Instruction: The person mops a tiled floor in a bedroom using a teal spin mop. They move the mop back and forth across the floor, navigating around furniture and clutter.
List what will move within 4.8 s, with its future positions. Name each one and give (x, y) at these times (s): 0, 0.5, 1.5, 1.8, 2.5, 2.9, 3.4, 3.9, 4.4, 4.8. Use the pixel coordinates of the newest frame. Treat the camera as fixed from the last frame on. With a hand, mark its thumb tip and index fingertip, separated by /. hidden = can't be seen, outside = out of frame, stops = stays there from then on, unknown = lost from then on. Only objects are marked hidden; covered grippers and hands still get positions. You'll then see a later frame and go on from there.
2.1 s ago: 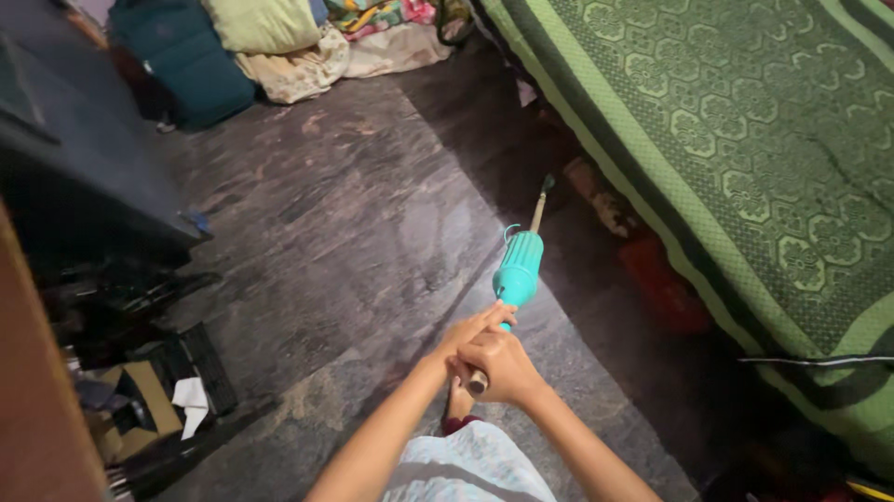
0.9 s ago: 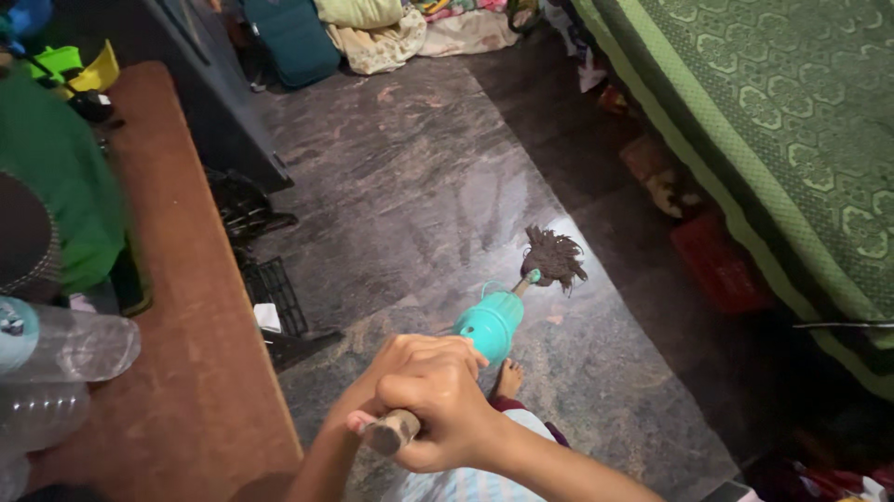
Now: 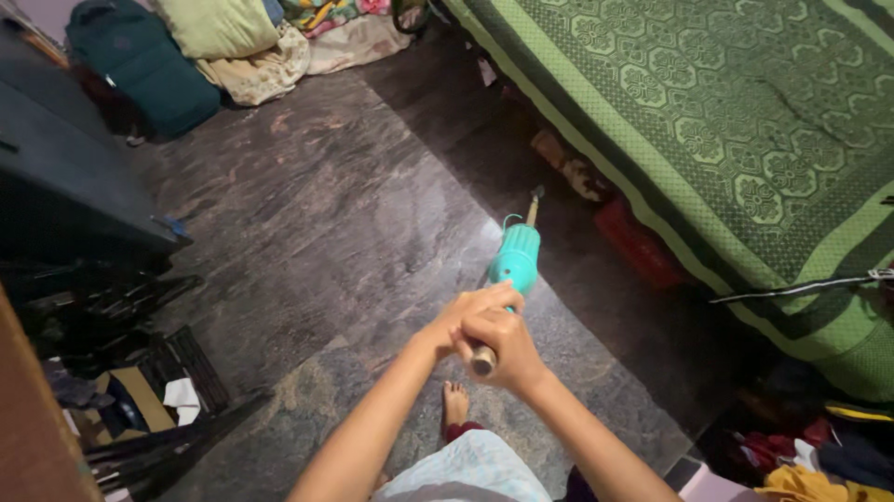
teal string mop: (517, 259) (465, 402) (493, 397) (550, 329) outside outside (412, 321) (419, 337) outside outside
left hand: (512, 326)/(516, 310) (455, 480)/(457, 464) (452, 488)/(460, 470) (523, 407)/(531, 390) outside outside (462, 380)/(463, 369) (469, 385)/(465, 374) outside outside
right hand: (455, 333)/(475, 341) outside outside (462, 409)/(477, 408) outside outside (430, 443)/(457, 436) (435, 468)/(461, 450) outside outside

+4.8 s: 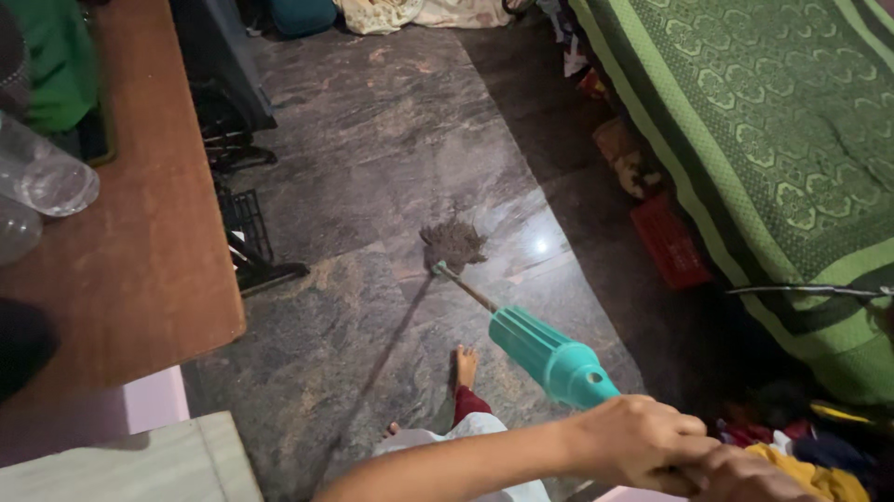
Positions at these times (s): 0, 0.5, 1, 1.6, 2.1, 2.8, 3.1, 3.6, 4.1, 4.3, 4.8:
teal string mop: (548, 357) (509, 192) (475, 174) (522, 356) (491, 293) (441, 150) (446, 205) (525, 303) (482, 246) (439, 192) (390, 153)
left hand: (692, 493)/(697, 461) (597, 268)/(598, 248) (546, 233)/(541, 223) (671, 447)/(655, 408) (623, 360)/(616, 335) (528, 181)/(519, 167) (539, 247)/(530, 237) (688, 346)/(677, 317) (613, 279)/(606, 252) (556, 220)/(543, 199) (454, 196)/(453, 180)
right hand: (763, 471)/(736, 478) (635, 245)/(626, 267) (557, 220)/(553, 237) (734, 464)/(710, 469) (670, 373)/(645, 380) (538, 150)/(537, 175) (555, 228)/(550, 250) (775, 312)/(745, 365) (670, 259)/(655, 281) (585, 188)/(579, 211) (447, 193)/(456, 202)

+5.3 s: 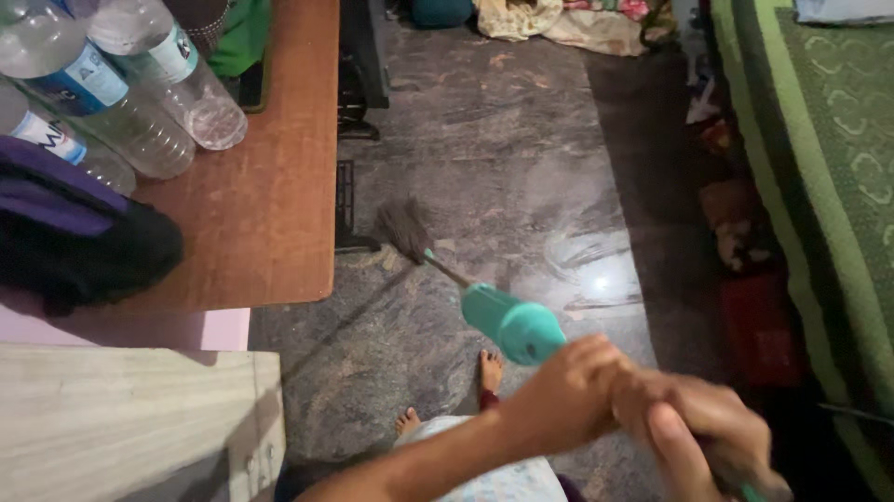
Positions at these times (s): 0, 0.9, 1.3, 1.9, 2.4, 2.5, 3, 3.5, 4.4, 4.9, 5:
teal string mop: (510, 322) (491, 231) (479, 162) (512, 318) (493, 289) (495, 258) (478, 129) (498, 190) (474, 284) (513, 197) (519, 197)
left hand: (632, 417)/(629, 387) (572, 311)/(575, 287) (529, 229)/(529, 207) (605, 430)/(605, 405) (574, 401)/(576, 372) (570, 363)/(572, 333) (491, 204)/(495, 182) (520, 272)/(529, 248) (500, 380)/(499, 371) (515, 279)/(527, 262) (519, 281)/(530, 264)
right hand: (665, 414)/(672, 453) (586, 297)/(581, 310) (516, 223)/(530, 235) (628, 462)/(627, 473) (589, 442)/(582, 428) (582, 383)/(575, 376) (473, 205)/(492, 203) (511, 266)/(529, 281) (458, 404)/(481, 420) (494, 296)/(506, 296) (501, 297)/(513, 297)

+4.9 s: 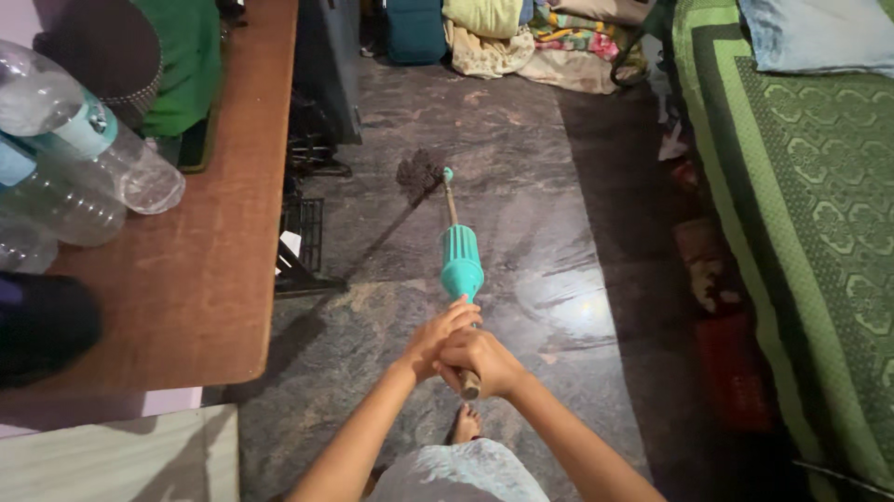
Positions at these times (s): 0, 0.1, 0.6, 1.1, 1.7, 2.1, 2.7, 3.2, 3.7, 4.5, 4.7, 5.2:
teal string mop: (461, 262) (467, 262) (467, 358) (417, 465) (510, 262) (534, 240) (456, 444) (439, 413) (538, 281) (478, 420) (442, 477) (531, 411)
left hand: (468, 343)/(481, 324) (473, 345)/(484, 325) (498, 429)/(497, 419) outside (523, 338)/(524, 329) (535, 316)/(540, 303) outside (448, 489)/(450, 476) (507, 357)/(514, 342) outside/(454, 479) outside (523, 492)/(528, 481)
right hand: (440, 371)/(453, 370) (448, 372)/(460, 372) (461, 456)/(483, 477) outside (486, 358)/(516, 363) (506, 324)/(515, 329) outside outside (457, 370)/(459, 368) outside outside outside

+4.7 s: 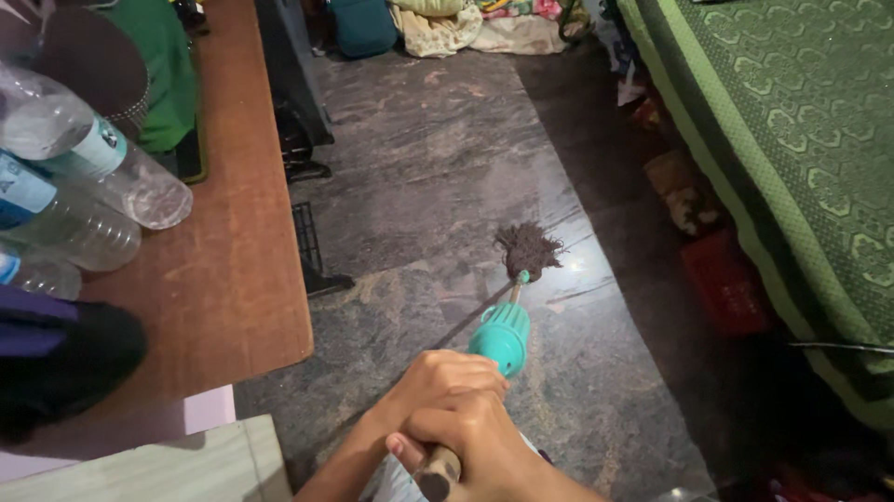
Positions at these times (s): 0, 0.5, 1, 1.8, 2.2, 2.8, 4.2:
teal string mop: (500, 337) (563, 281) (615, 204) (605, 366) (562, 377) (656, 248) (526, 380)
left hand: (490, 413)/(497, 393) (569, 353)/(570, 345) (616, 271)/(616, 266) (595, 446)/(618, 428) (532, 472)/(551, 442) (606, 307)/(623, 285) (491, 437)/(483, 426)
right hand: (397, 449)/(429, 454) (511, 408)/(545, 403) (584, 283)/(601, 287) (542, 435)/(586, 467) (466, 465)/(497, 483) (579, 306)/(603, 316) (378, 480)/(379, 464)

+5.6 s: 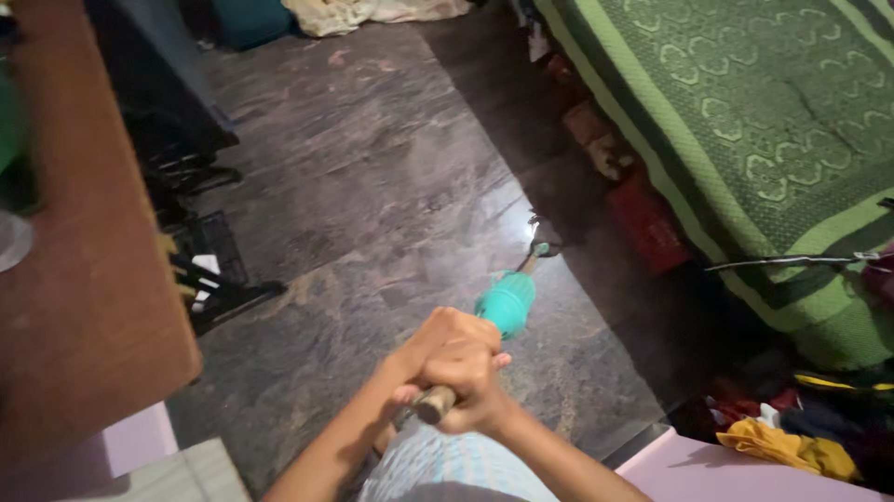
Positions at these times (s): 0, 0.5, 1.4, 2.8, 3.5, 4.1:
teal string mop: (507, 303) (312, 390) (397, 278) (424, 407) (437, 228) (495, 386)
left hand: (499, 363)/(472, 356) (361, 455)/(333, 463) (512, 294)/(504, 287) (531, 473)/(508, 478) (487, 292)/(482, 280) (578, 484)/(591, 470)
right hand: (400, 396)/(426, 393) outside (547, 295)/(555, 312) outside (469, 334)/(484, 328) outside

